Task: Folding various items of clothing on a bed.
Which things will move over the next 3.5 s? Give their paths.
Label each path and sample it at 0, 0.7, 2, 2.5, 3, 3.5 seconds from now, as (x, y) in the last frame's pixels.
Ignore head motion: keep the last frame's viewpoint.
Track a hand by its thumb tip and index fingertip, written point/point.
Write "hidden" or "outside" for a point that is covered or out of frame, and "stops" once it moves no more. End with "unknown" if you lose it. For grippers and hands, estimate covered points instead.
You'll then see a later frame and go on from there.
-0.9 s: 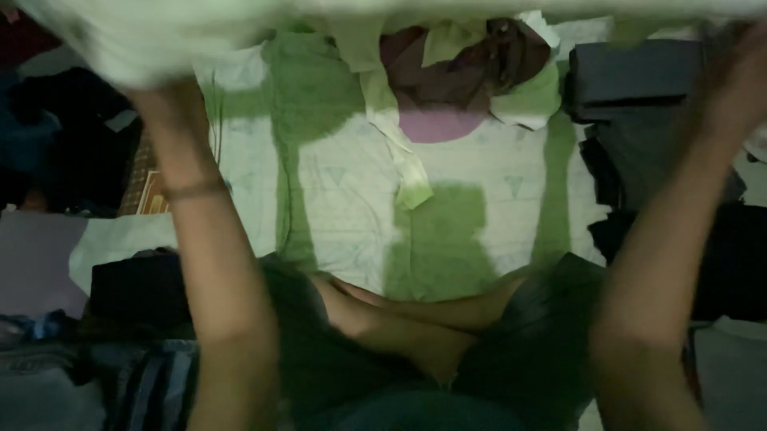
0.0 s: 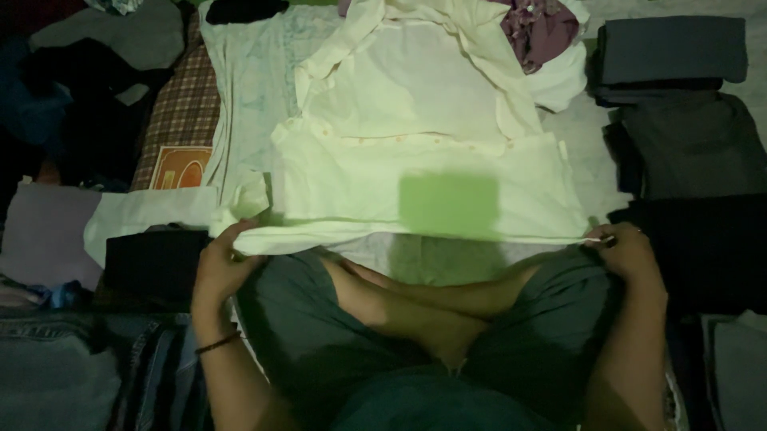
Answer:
cream button-up shirt: (419, 138) (424, 162) (430, 157) (446, 174) (462, 170) (430, 174)
left hand: (263, 252)/(253, 229) (331, 248)/(322, 247) (360, 151)/(349, 146) (380, 139)/(381, 141) (427, 117)/(431, 103) (372, 86)/(375, 74)
right hand: (591, 244)/(590, 236) (582, 239)/(583, 227) (425, 156)/(422, 155) (437, 127)/(433, 115) (435, 173)/(423, 165) (513, 92)/(514, 87)

